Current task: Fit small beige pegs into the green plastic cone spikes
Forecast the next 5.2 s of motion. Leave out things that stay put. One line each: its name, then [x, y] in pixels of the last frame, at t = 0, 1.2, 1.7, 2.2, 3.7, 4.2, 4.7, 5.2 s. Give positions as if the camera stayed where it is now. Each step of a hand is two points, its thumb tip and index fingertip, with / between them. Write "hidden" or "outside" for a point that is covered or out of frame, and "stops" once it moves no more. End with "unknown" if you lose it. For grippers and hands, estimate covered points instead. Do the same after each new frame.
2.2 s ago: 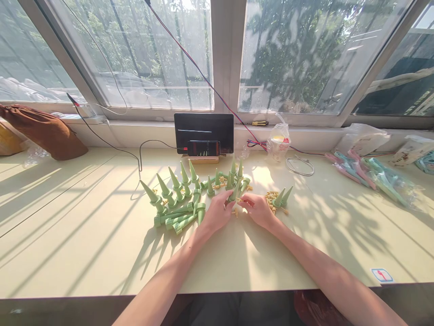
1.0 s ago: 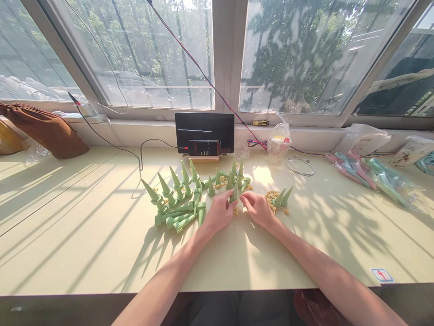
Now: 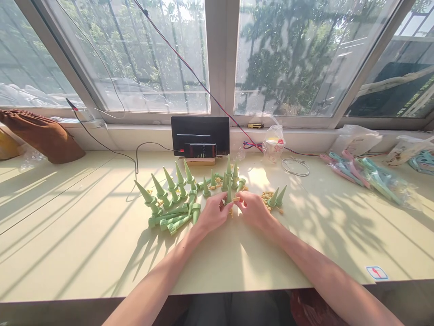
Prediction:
left hand: [232, 203]/[234, 201] [233, 202]/[234, 201] [233, 203]/[235, 202] [234, 203]/[234, 202] [232, 201]/[236, 193] [231, 199]/[233, 196] [232, 200]/[232, 200] [231, 201]/[234, 196]

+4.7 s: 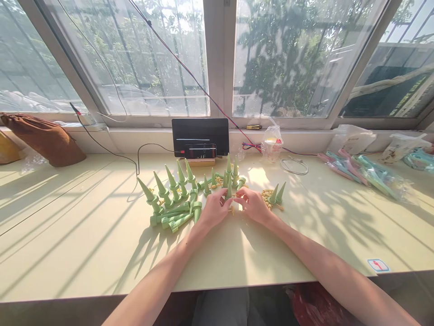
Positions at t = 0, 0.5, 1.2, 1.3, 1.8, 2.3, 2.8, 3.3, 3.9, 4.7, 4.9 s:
right hand: [235, 198]/[237, 198] [236, 198]/[238, 202] [239, 194]/[246, 204] [239, 194]/[246, 204] [236, 197]/[234, 191] [239, 199]/[235, 198] [238, 199]/[238, 204] [238, 197]/[240, 205] [235, 192]/[239, 203] [235, 199]/[235, 196] [235, 198]/[236, 198]

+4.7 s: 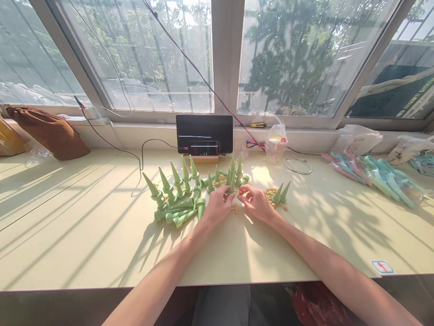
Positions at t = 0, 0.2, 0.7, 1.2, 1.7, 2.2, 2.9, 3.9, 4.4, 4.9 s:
right hand: [238, 196]/[238, 194] [239, 196]/[240, 196] [239, 197]/[242, 200] [243, 193]/[249, 202] [243, 192]/[249, 202] [241, 195]/[239, 191] [243, 196]/[240, 198] [244, 199]/[236, 200] [242, 197]/[242, 204] [241, 197]/[240, 203]

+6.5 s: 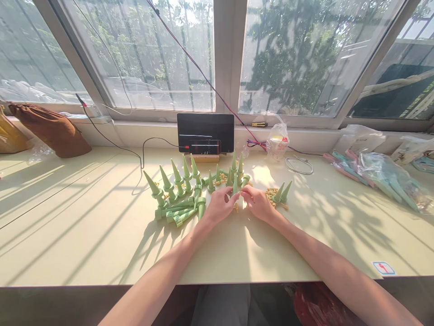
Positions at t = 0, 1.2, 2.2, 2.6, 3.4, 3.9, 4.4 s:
left hand: [239, 193]/[237, 199] [238, 198]/[242, 191] [237, 199]/[242, 192] [238, 194]/[237, 193] [240, 195]/[239, 198] stops
right hand: [243, 193]/[243, 199] [245, 192]/[252, 199] [244, 190]/[248, 200] [241, 195]/[238, 189] [242, 195]/[238, 194] stops

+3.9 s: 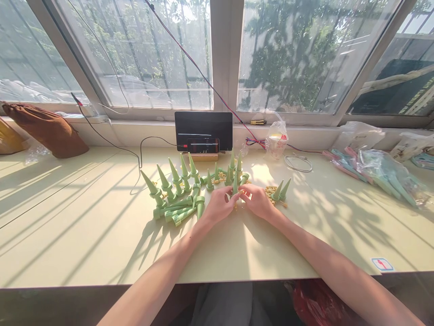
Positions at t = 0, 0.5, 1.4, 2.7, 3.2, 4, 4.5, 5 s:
left hand: [239, 193]/[237, 199] [240, 194]/[238, 196] [239, 194]/[238, 196] [237, 196]/[240, 192] [236, 196]/[240, 192] [236, 195]/[241, 190] [234, 192]/[236, 191] [235, 193]/[241, 190]
right hand: [240, 194]/[237, 193] [240, 194]/[237, 194] [239, 194]/[237, 195] [239, 195]/[237, 198] [240, 195]/[240, 199] [238, 191]/[246, 200] [238, 193]/[238, 194] [239, 194]/[240, 197]

